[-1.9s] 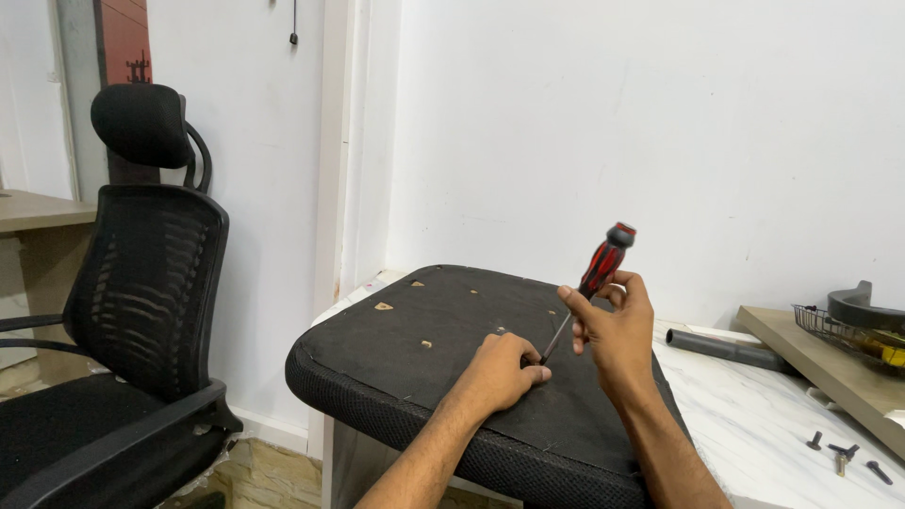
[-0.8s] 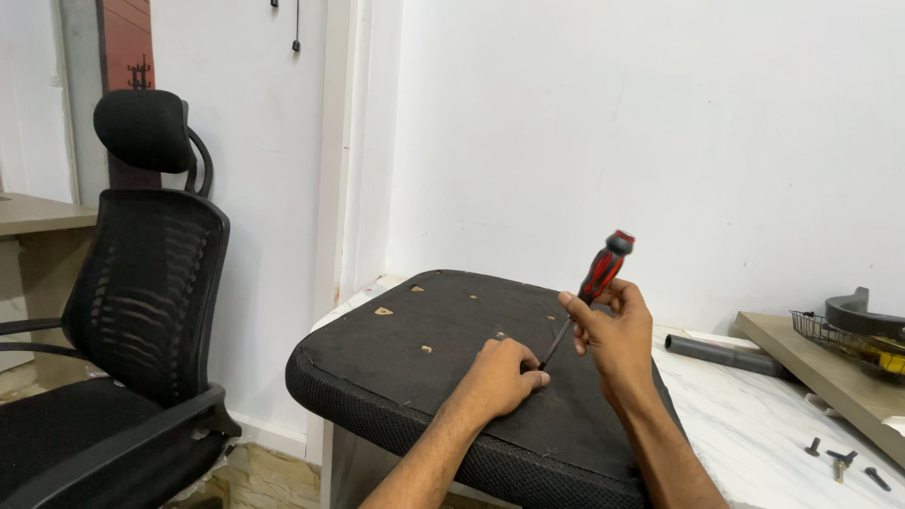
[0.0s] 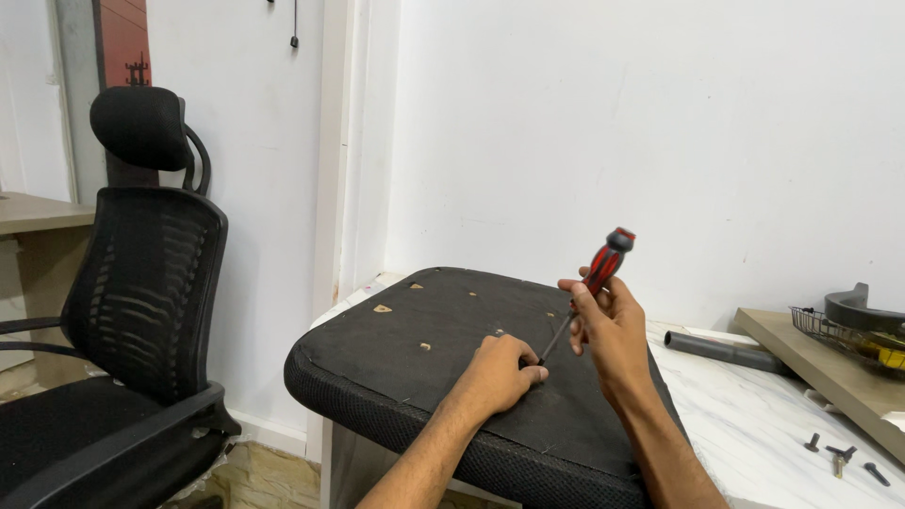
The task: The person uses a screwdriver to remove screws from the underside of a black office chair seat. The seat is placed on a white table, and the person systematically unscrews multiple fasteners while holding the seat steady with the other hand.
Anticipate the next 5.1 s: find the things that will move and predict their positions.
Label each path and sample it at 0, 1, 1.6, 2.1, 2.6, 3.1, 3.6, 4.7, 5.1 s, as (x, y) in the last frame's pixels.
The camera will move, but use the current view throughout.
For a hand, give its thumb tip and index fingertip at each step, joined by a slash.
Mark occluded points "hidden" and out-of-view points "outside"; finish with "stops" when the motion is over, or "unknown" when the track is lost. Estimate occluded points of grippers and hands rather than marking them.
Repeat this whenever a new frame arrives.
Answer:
left hand: (545, 373)/(535, 367) (547, 378)/(534, 367) (546, 384)/(534, 368) (546, 384)/(533, 367) (546, 385)/(533, 372) (566, 392)/(517, 350) (554, 370)/(518, 343) (509, 357)/(515, 351) (507, 367)/(526, 364)

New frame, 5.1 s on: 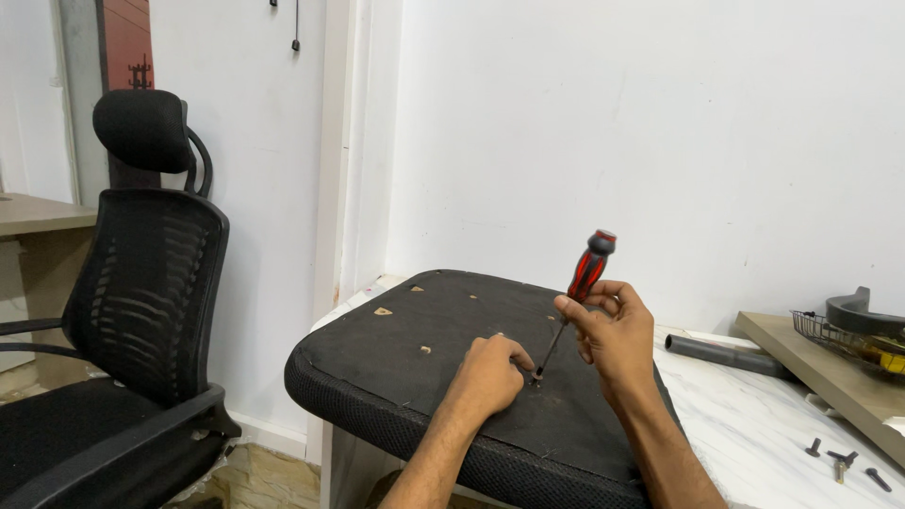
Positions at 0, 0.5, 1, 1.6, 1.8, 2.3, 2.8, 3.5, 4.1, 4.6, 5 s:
red and black screwdriver: (577, 294) (585, 296) (581, 293) (584, 296) (596, 305) (581, 298) (601, 309) (599, 308) (587, 301) (576, 295) (583, 298)

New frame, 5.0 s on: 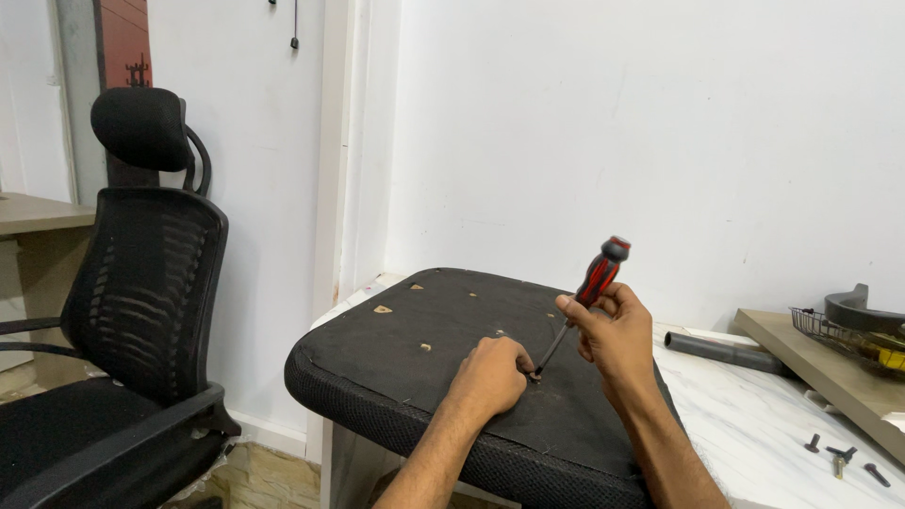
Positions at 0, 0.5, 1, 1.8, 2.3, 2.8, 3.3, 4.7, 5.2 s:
left hand: (513, 374)/(527, 370) (512, 375)/(529, 372) (513, 373)/(528, 370) (526, 373)/(535, 356) (516, 323)/(523, 311) (535, 387)/(530, 373) (532, 390)/(529, 380) (529, 384)/(531, 378) (528, 381)/(533, 375)

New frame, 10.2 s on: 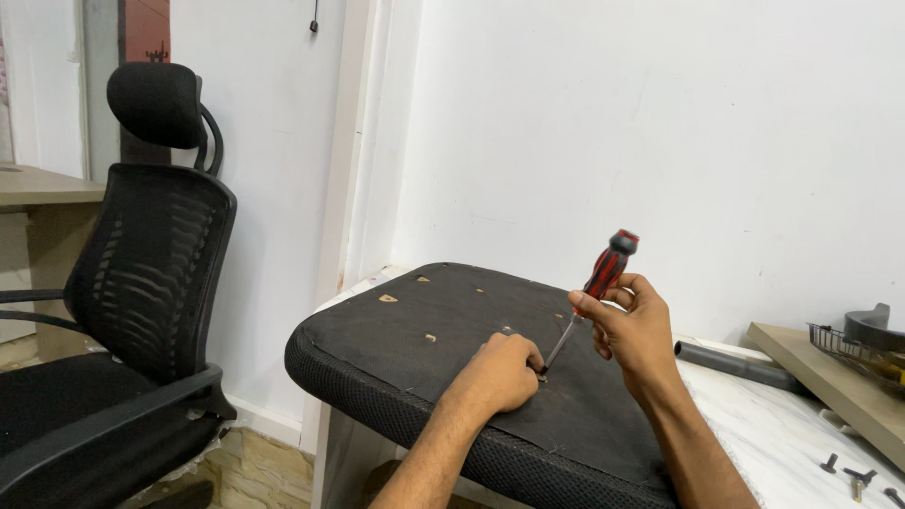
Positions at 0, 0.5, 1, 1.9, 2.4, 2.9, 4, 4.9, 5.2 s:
left hand: (526, 376)/(538, 370) (528, 377)/(540, 370) (525, 375)/(539, 369) (525, 376)/(538, 369) (526, 375)/(539, 370) (525, 375)/(538, 369) (523, 375)/(538, 370) (523, 371)/(535, 359) (556, 319)/(542, 298)
right hand: (581, 297)/(595, 287) (586, 298)/(595, 287) (580, 299)/(592, 286) (577, 300)/(589, 291) (577, 298)/(592, 288) (579, 295)/(584, 285) (577, 302)/(580, 283) (564, 304)/(583, 302) (567, 303)/(590, 305)

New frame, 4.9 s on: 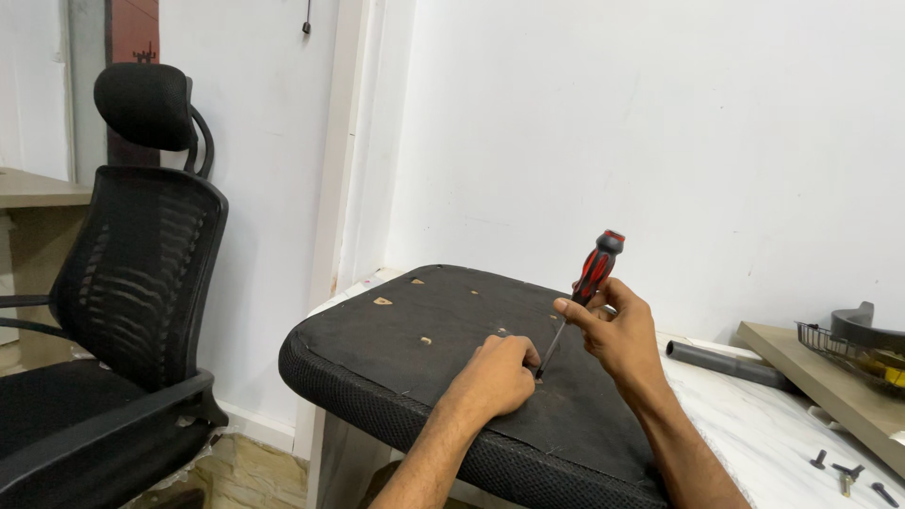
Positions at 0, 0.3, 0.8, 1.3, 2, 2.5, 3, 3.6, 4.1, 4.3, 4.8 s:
red and black screwdriver: (581, 294) (587, 297) (584, 292) (599, 301) (604, 303) (617, 310) (608, 308) (605, 310) (606, 307) (610, 313) (615, 313)
left hand: (519, 373)/(530, 361) (551, 320)/(537, 300) (609, 282)/(587, 271) (551, 386)/(540, 379) (547, 385)/(540, 383) (535, 378)/(541, 382) (525, 375)/(539, 379) stops
right hand: (559, 305)/(578, 303) (563, 304)/(586, 306) (579, 304)/(569, 297) (576, 305)/(595, 303) (589, 295)/(590, 289) (625, 249)/(631, 290) (611, 262)/(616, 283) (600, 252)/(597, 283) (597, 256)/(608, 296) (611, 262)/(614, 287) (609, 267)/(600, 288)

